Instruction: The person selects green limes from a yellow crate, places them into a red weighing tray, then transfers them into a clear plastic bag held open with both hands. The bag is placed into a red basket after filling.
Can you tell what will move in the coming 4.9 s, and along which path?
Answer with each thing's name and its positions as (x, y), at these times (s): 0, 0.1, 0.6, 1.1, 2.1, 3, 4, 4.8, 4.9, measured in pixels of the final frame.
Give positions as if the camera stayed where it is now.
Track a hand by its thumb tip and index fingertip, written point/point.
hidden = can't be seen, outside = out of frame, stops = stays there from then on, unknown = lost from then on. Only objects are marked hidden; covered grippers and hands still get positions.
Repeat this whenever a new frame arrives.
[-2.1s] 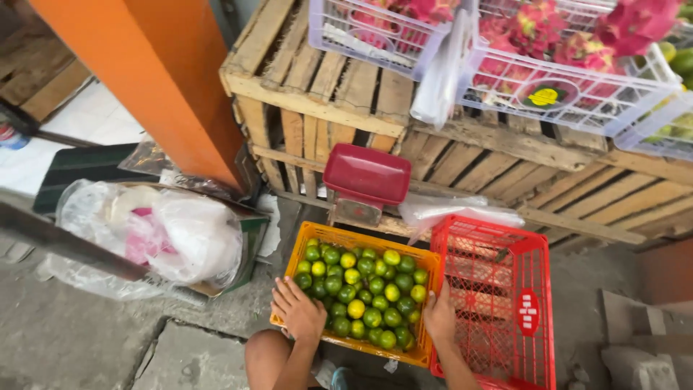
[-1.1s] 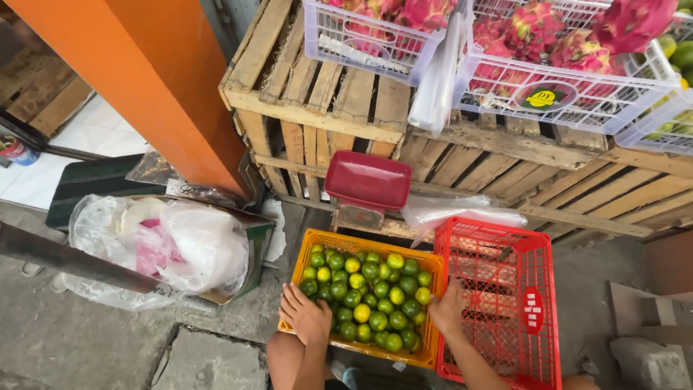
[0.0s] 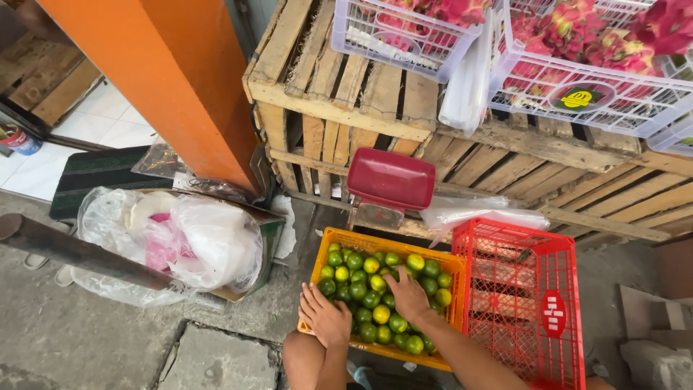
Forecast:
dark green lime: hidden (395, 274) (406, 192) (404, 188) (389, 192) stops
light green lime: hidden hidden hidden hidden hidden (400, 305) (410, 193) stops
left hand: (335, 302)/(311, 284) (334, 303)/(310, 285) (332, 302)/(310, 285) (332, 302)/(311, 284) (352, 307)/(325, 286) (380, 322)/(347, 294) (384, 320)/(348, 295) (368, 313)/(348, 294) (366, 313)/(348, 295)
right hand: (403, 297)/(385, 277) (399, 296)/(384, 278) (401, 201)/(399, 182) (412, 196)/(406, 177) (401, 346)/(400, 316) (392, 314)/(391, 293) (420, 224)/(412, 217) (408, 332)/(396, 324) (406, 337)/(395, 328)

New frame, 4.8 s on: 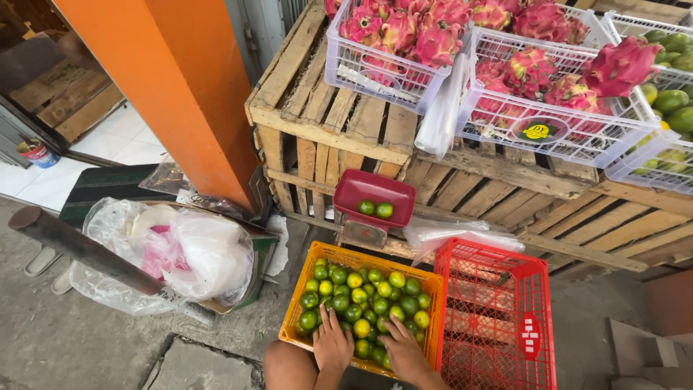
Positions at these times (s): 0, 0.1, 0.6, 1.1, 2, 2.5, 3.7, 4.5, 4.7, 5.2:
yellow-green lime: hidden hidden hidden (396, 332) (391, 202) (358, 193) stops
green lime: hidden hidden hidden hidden hidden (396, 280) (394, 218) (376, 195) stops
right hand: (386, 348)/(376, 340) (384, 353)/(374, 344) (380, 365)/(389, 355) (391, 340)/(392, 321) (389, 209)/(394, 192) (395, 282)/(386, 274) (393, 218)/(395, 207) (412, 218)/(410, 210) (412, 272)/(400, 260) (371, 325)/(367, 308)

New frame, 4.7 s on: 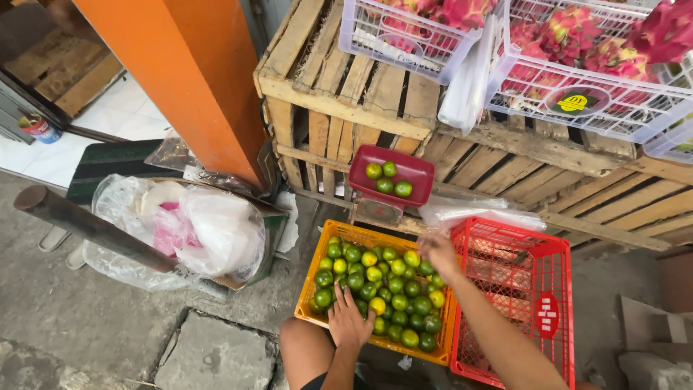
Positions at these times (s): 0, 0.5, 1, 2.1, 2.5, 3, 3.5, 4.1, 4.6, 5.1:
green lime: hidden hidden hidden (417, 192) (405, 169) (408, 175) stops
yellowish lime: hidden hidden hidden (423, 207) (412, 184) (419, 186) (417, 184) hidden hidden hidden
green lime: hidden hidden hidden hidden hidden hidden hidden hidden (355, 279) (379, 173)
right hand: (430, 251)/(417, 239) (387, 304)/(383, 287) (386, 297)/(381, 270) (421, 185)/(415, 191) (409, 161)/(406, 170) (416, 172)/(412, 171) (412, 172)/(413, 170) (385, 278)/(394, 277) (358, 288)/(349, 273) (382, 178)/(384, 164)

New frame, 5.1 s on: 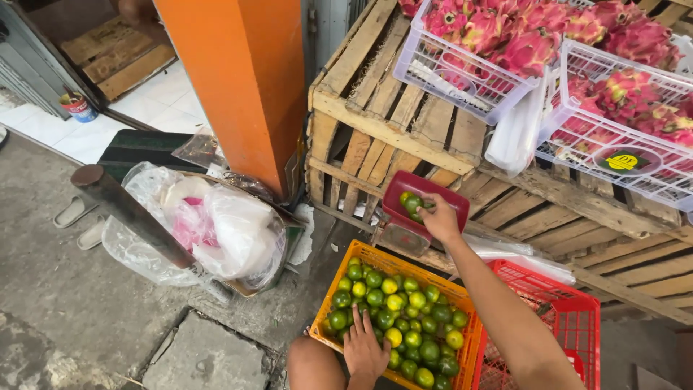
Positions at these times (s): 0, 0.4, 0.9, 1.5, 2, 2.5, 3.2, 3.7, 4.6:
green lime: (414, 204) (395, 200) (404, 212) stops
right hand: (417, 209)/(421, 196) (440, 202)/(438, 195) (403, 218)/(397, 209) (426, 213)/(431, 207) (431, 226)/(424, 212) (431, 227)/(423, 215) (436, 230)/(428, 215) (483, 266)/(482, 244) (499, 261)/(493, 261)

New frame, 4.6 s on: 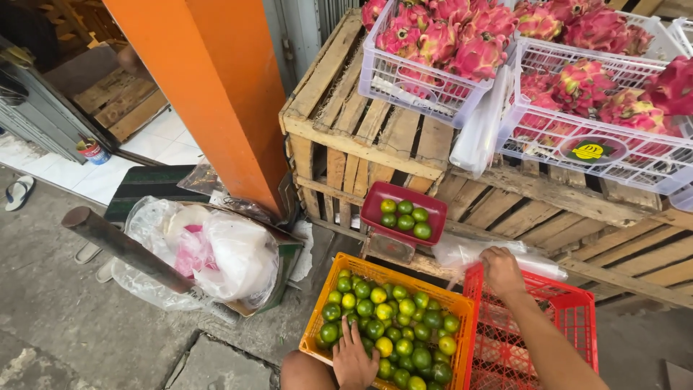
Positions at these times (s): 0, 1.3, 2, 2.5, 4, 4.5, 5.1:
clear plastic bag: (498, 258) (491, 245) (535, 259) (539, 350) outside (481, 376) (459, 350)
left hand: (376, 349)/(355, 323) (377, 347)/(353, 323) (376, 340)/(348, 317) (459, 306)/(461, 310) (400, 321)/(381, 339) (409, 308)/(394, 292) outside
right hand: (485, 258)/(480, 259) (530, 247)/(537, 249) (599, 262)/(590, 255) (609, 333)/(575, 309) outside/(558, 387) outside outside

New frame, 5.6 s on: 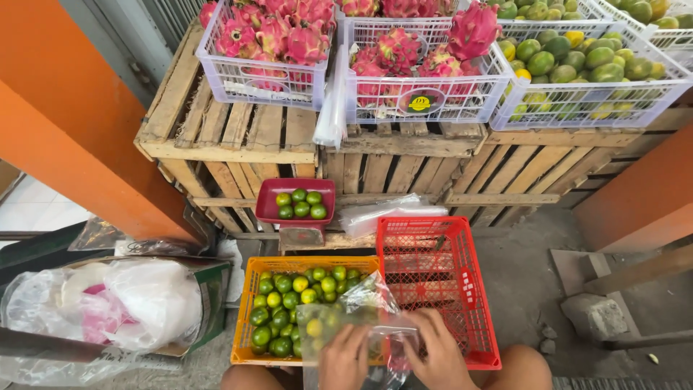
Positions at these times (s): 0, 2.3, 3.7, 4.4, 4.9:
clear plastic bag: (360, 330) (387, 315) (391, 262) (377, 297) (395, 325)
left hand: (364, 336)/(371, 326) (330, 335)/(329, 334) (308, 272)/(303, 263) (320, 272)/(320, 275) (340, 334)/(334, 328)
right hand: (403, 337)/(402, 317) (455, 320)/(451, 308) (472, 268)/(476, 261) (437, 288)/(438, 290) (453, 332)/(452, 314)

